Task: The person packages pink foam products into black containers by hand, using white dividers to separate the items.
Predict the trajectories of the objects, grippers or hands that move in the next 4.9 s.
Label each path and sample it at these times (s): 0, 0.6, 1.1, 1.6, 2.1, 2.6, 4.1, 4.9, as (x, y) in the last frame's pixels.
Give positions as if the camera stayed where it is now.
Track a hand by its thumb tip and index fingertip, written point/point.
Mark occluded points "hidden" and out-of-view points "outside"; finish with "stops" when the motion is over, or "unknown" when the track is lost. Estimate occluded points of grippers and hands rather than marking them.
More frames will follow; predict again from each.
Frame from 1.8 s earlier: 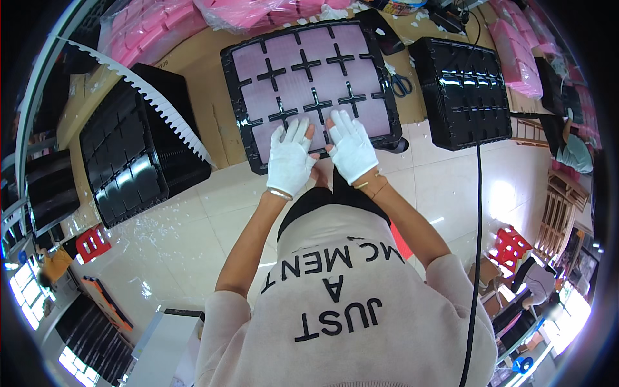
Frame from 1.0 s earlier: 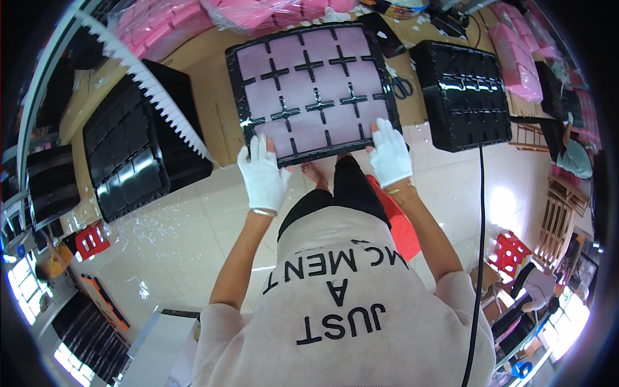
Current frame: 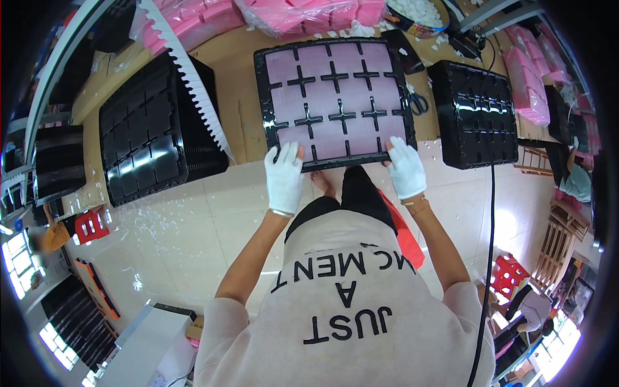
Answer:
black plastic tray: (337, 99) (336, 83) (124, 152) (132, 137) (141, 133) (141, 139) stops
long white serrated strip: (193, 77) (193, 77) (193, 77) (193, 77) (193, 77) (193, 77) (177, 101) (146, 191)
left hand: (301, 173)/(300, 150) (276, 158)/(282, 147) (169, 237)/(146, 226) (147, 176)/(162, 184) (164, 179)/(187, 196) (214, 178)/(222, 175) (264, 168)/(265, 167) (272, 194)/(270, 196)
right hand: (391, 162)/(391, 144) (416, 140)/(419, 132) (385, 68)/(383, 42) (199, 59)/(187, 46) (179, 96)/(168, 89) (235, 106)/(215, 92) (285, 107)/(290, 104) (280, 59)/(280, 57)

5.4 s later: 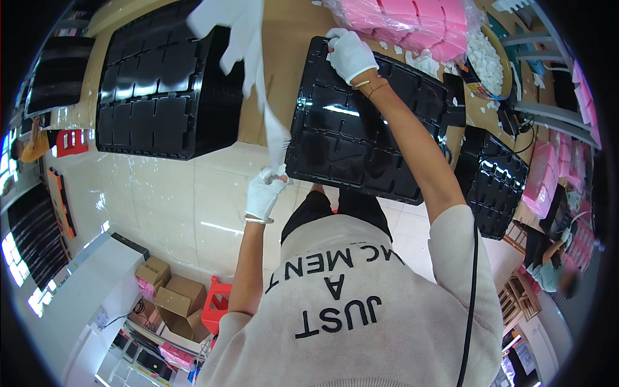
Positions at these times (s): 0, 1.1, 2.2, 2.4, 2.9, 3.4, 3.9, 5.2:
long white serrated strip: (253, 73) (277, 125) (322, 123) (310, 130) (295, 131) (185, 112) (190, 182) (242, 111)
left hand: (283, 178)/(280, 177) (288, 176)/(291, 176) (291, 175)/(289, 177) (297, 179)/(294, 178) (325, 186)/(325, 182) (301, 183)/(296, 183) (311, 189)/(302, 191) (339, 193)/(341, 191)
right hand: (329, 53)/(331, 48) (310, 181)/(309, 182) (306, 173)/(309, 173) (312, 189)/(314, 187) (338, 186)/(338, 183) (402, 189)/(399, 189) (409, 181)/(413, 179) (355, 199)/(355, 197)

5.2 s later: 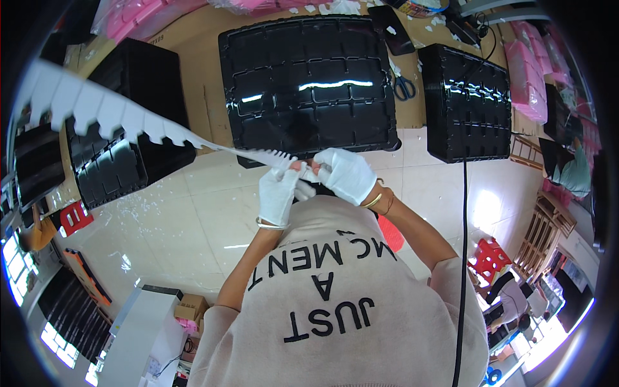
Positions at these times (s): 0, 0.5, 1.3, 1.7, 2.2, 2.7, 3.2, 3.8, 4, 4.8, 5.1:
pink slotted foam sheet: hidden hidden hidden hidden hidden hidden hidden outside outside outside (300, 60)
long white serrated strip: (160, 128) (112, 223) (74, 126) stops
left hand: (300, 166)/(303, 164) (217, 172)/(219, 176) (222, 184)/(222, 187) (262, 116)/(265, 120) (261, 125)/(264, 120) (260, 123)/(263, 118) (249, 45)/(250, 44) outside outside (244, 27)/(240, 25) (261, 101)/(255, 100)
right hand: (316, 166)/(316, 164) (364, 47)/(369, 46) (378, 42)/(383, 42) (360, 37)/(365, 36) (357, 37)/(361, 35) (357, 38)/(361, 37) (384, 15)/(382, 13) outside outside (373, 21)/(374, 20) (375, 99)/(376, 95)

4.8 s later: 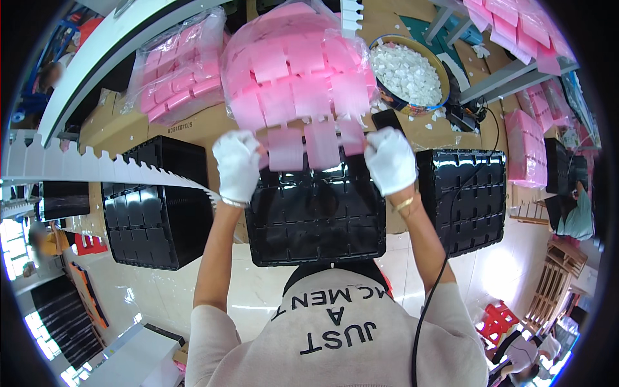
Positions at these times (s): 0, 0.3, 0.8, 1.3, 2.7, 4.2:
pink slotted foam sheet: (305, 111) (309, 172) (314, 193) stops
left hand: (260, 150)/(257, 148) (274, 212)/(269, 212) (284, 237)/(278, 235) (282, 234)/(279, 234) (283, 166)/(257, 149) (292, 265)/(277, 248)
right hand: (371, 146)/(372, 143) (370, 214)/(371, 210) (373, 237)/(374, 233) (376, 238)/(376, 234) (335, 159)/(355, 138) (352, 257)/(354, 238)

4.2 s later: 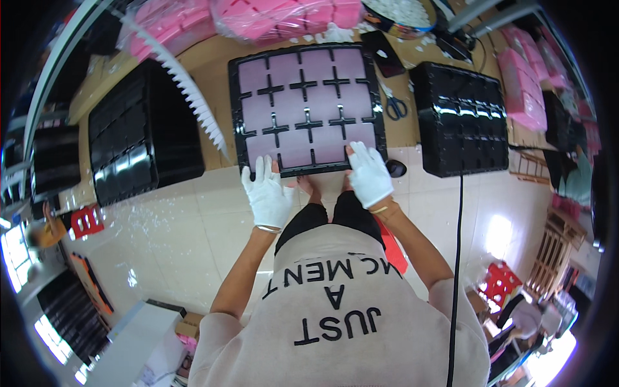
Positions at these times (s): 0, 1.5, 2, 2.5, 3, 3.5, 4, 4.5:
black plastic tray: (307, 106) (124, 143) stops
long white serrated strip: (184, 79) (184, 79) (184, 79) (209, 66) (170, 99) (193, 94) (176, 245) (151, 246)
left hand: (286, 183)/(269, 163) (136, 189)/(138, 198) (141, 179)/(134, 199) (229, 157)/(231, 148) (245, 153)/(249, 153) (240, 144)/(242, 146) (229, 193)/(226, 195) (252, 199)/(248, 199)
right hand: (352, 172)/(353, 149) (241, 76)/(232, 60) (168, 88)/(155, 77) (222, 123)/(220, 131) (251, 134)/(251, 135) (251, 147)/(256, 146) (254, 72)/(259, 70) (256, 68)/(257, 67)

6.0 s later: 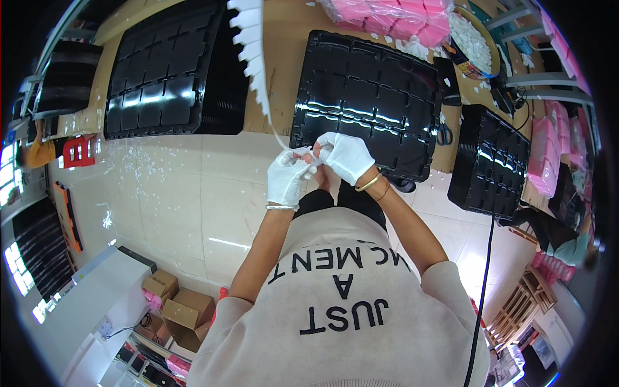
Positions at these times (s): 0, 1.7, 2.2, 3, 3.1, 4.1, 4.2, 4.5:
long white serrated strip: (257, 77) (264, 91) (279, 76) (211, 122) (216, 113) (279, 55) (289, 54) (304, 61)
left hand: (306, 158)/(305, 149) (305, 165)/(303, 165) (332, 166)/(331, 165) (333, 187)/(330, 186) (334, 187)/(330, 186) (368, 175)/(365, 172) (373, 174)/(370, 172) (377, 173)/(374, 170)
right hand: (319, 149)/(318, 147) (323, 167)/(326, 167) (346, 165)/(346, 166) (414, 161)/(415, 162) (414, 161)/(415, 162) (383, 179)/(384, 177) (384, 177)/(384, 175) (386, 172)/(385, 171)

